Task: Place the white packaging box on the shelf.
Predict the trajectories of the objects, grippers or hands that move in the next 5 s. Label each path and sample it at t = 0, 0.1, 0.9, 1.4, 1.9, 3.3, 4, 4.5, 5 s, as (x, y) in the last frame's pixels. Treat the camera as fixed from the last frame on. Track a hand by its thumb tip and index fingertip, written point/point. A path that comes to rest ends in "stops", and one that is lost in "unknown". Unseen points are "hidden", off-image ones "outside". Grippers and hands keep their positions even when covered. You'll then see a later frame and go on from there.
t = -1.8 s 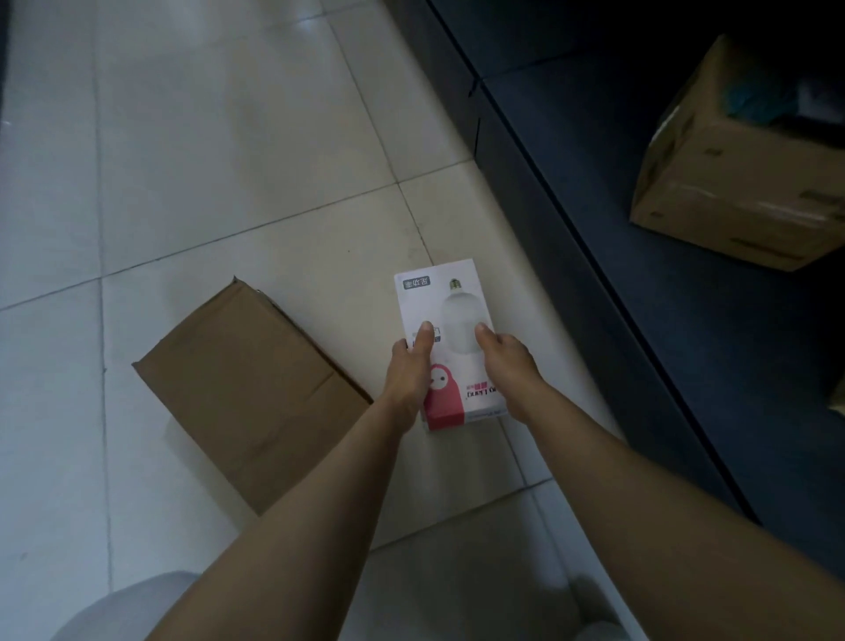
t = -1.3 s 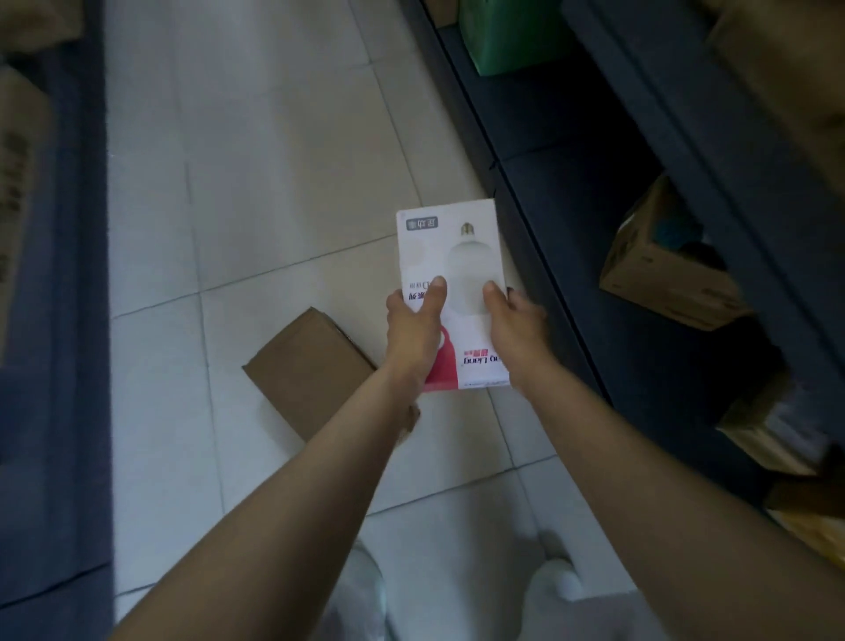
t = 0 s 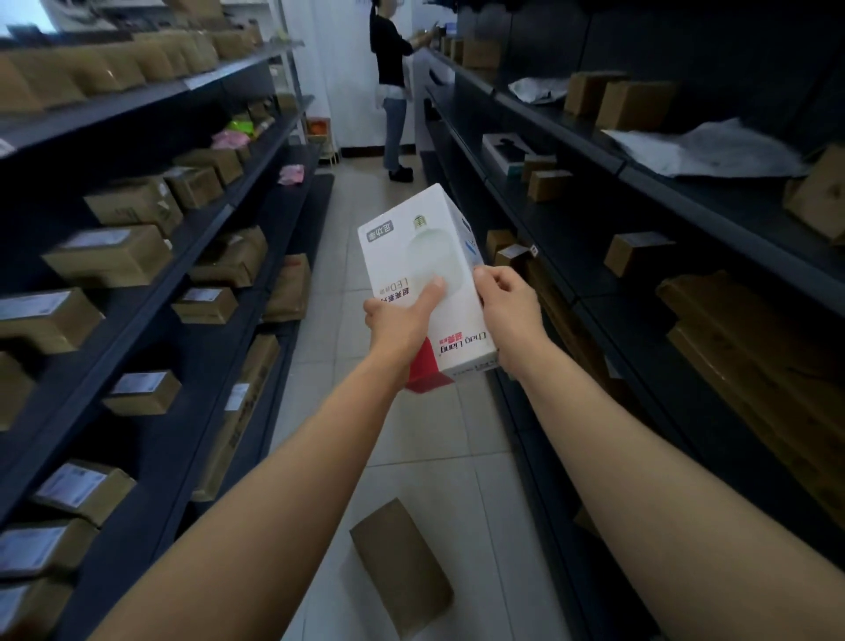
white and pink LED bulb box: (429, 287) (428, 295) (451, 309) (455, 303) (432, 288) (459, 316) (429, 253) (396, 203) (408, 178)
left hand: (439, 281)/(393, 300) (446, 287)/(391, 304) (432, 283)/(431, 299) (437, 301)/(414, 291) (419, 265)/(385, 271) (416, 287)/(432, 307) (389, 235)/(399, 234) (363, 191)/(355, 190) (374, 170)/(376, 171)
right hand: (474, 272)/(467, 273) (466, 278)/(472, 269) (463, 289)/(490, 295) (479, 270)/(491, 283) (480, 257)/(468, 277) (486, 280)/(481, 281) (476, 240)/(472, 229) (440, 185)/(448, 175) (447, 170)/(459, 157)

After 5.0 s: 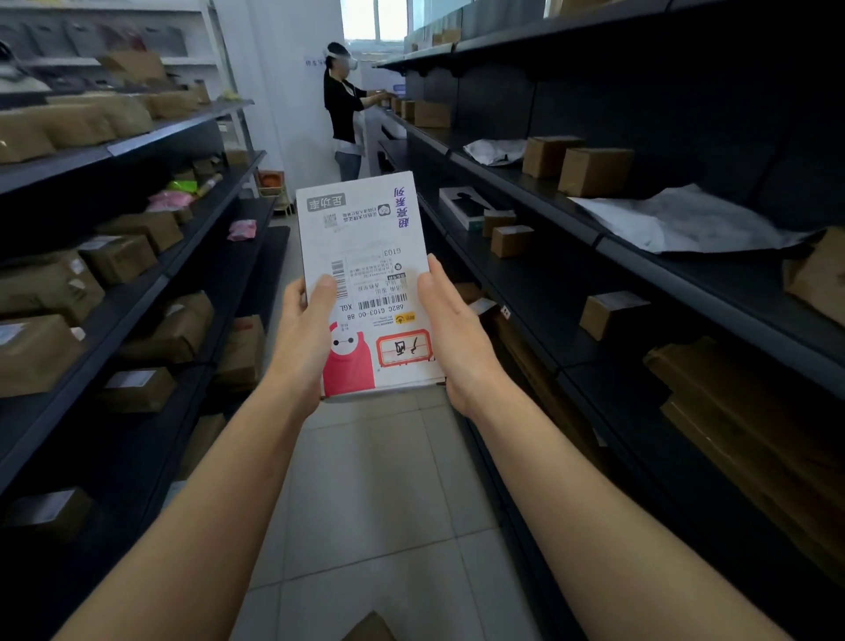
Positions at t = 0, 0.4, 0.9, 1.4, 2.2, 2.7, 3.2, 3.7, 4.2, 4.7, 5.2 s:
white and pink LED bulb box: (370, 284) (384, 267) (351, 224) (282, 217) (298, 189) (115, 223) outside outside outside outside outside
left hand: (326, 276)/(329, 278) (359, 255)/(353, 256) (320, 212)/(308, 213) (265, 198)/(241, 205) (287, 177)/(265, 184) (104, 194)/(70, 208) outside outside outside outside outside
right hand: (419, 278)/(431, 254) (439, 249)/(440, 232) (395, 205)/(395, 186) (332, 192)/(324, 172) (350, 172)/(343, 155) (186, 185)/(166, 169) (78, 139)/(62, 138) outside outside outside outside

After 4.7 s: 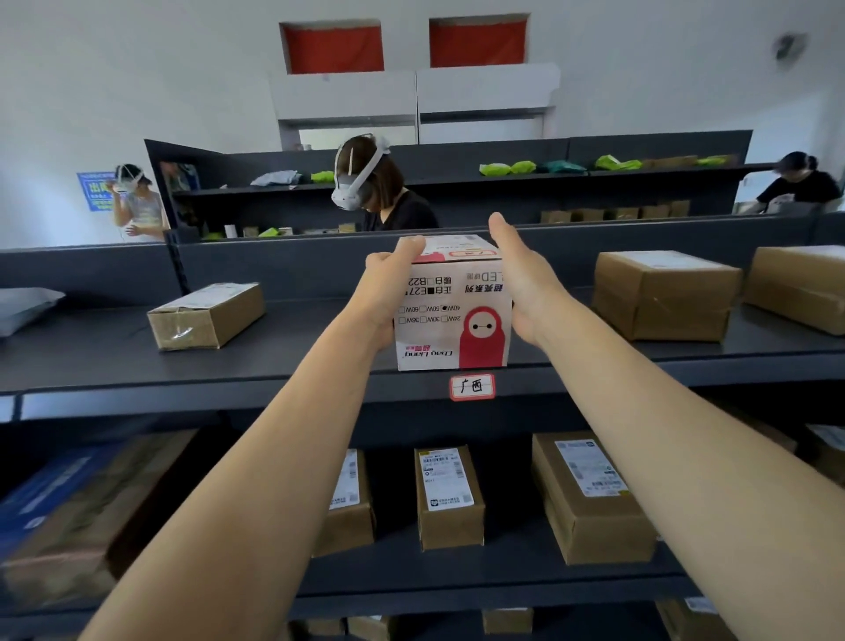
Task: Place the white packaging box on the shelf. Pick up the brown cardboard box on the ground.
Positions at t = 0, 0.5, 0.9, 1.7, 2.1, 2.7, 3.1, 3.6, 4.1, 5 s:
left hand: (421, 241)/(411, 259) (415, 245)/(425, 258) (416, 244)/(433, 260) (358, 360)/(374, 322) unknown
right hand: (489, 217)/(468, 253) (491, 229)/(468, 259) (491, 228)/(468, 257) (557, 353)/(556, 301) unknown

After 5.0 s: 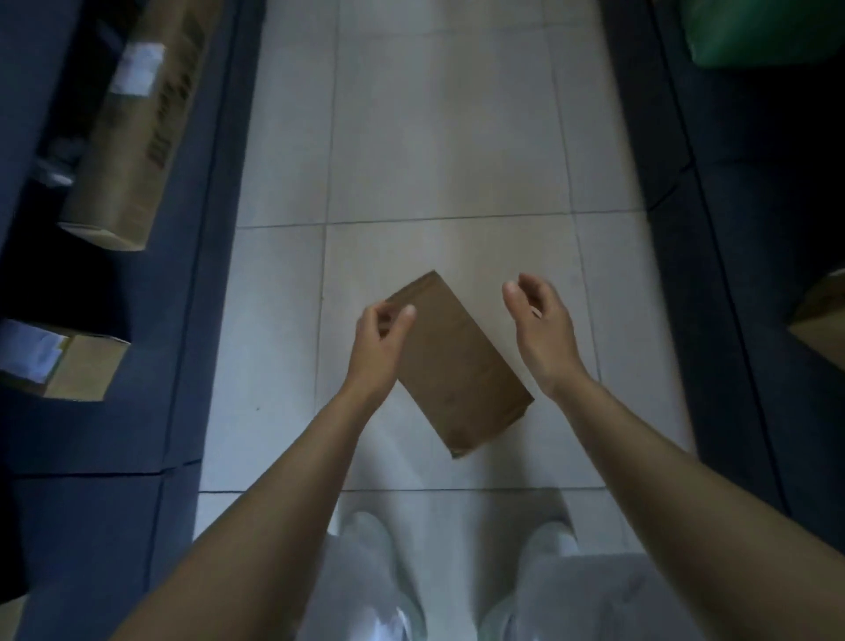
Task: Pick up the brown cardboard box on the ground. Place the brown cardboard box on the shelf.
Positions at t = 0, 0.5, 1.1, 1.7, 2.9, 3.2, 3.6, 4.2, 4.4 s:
brown cardboard box: (454, 365) (447, 363) (455, 287) hidden hidden hidden hidden hidden hidden
left hand: (407, 305)/(398, 302) (420, 343)/(386, 357) (430, 242)/(373, 242) unknown
right hand: (507, 284)/(518, 272) (474, 332)/(488, 338) (504, 261)/(506, 279) unknown

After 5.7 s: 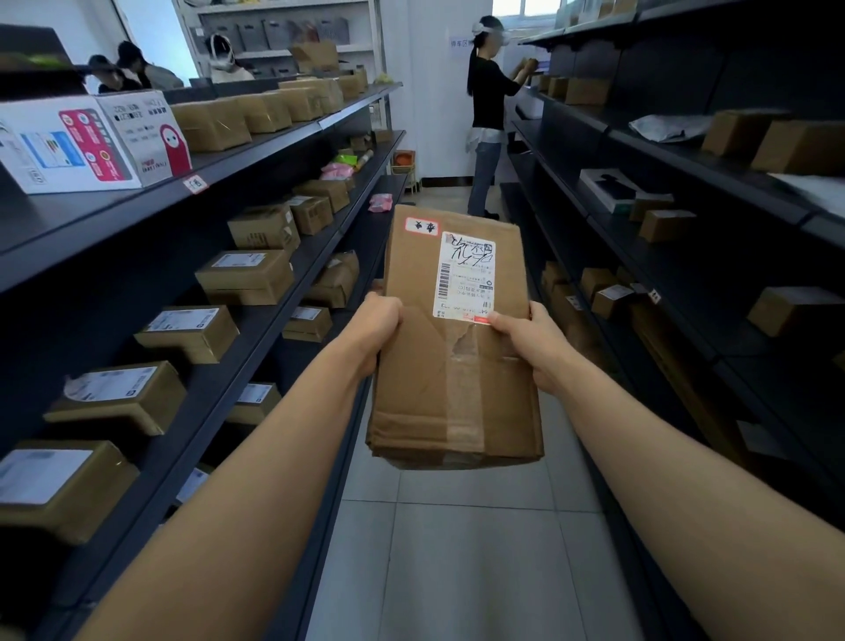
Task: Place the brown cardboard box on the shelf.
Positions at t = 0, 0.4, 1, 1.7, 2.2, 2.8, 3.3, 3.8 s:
brown cardboard box: (456, 336) (444, 305) (415, 282) (508, 195) (547, 169) (553, 183) (589, 217) (629, 240)
left hand: (394, 316)/(405, 310) (379, 261)/(375, 275) (351, 248)/(349, 256) (446, 171)/(443, 174) (497, 149)/(498, 153) (522, 158)/(526, 164) (568, 191)/(567, 200) (629, 206)/(621, 220)
right hand: (486, 313)/(508, 304) (477, 292)/(507, 268) (444, 274)/(481, 246) (549, 188)/(580, 163) (582, 167)/(616, 146) (582, 181)/(613, 174) (614, 208)/(641, 209) (653, 223)/(675, 239)

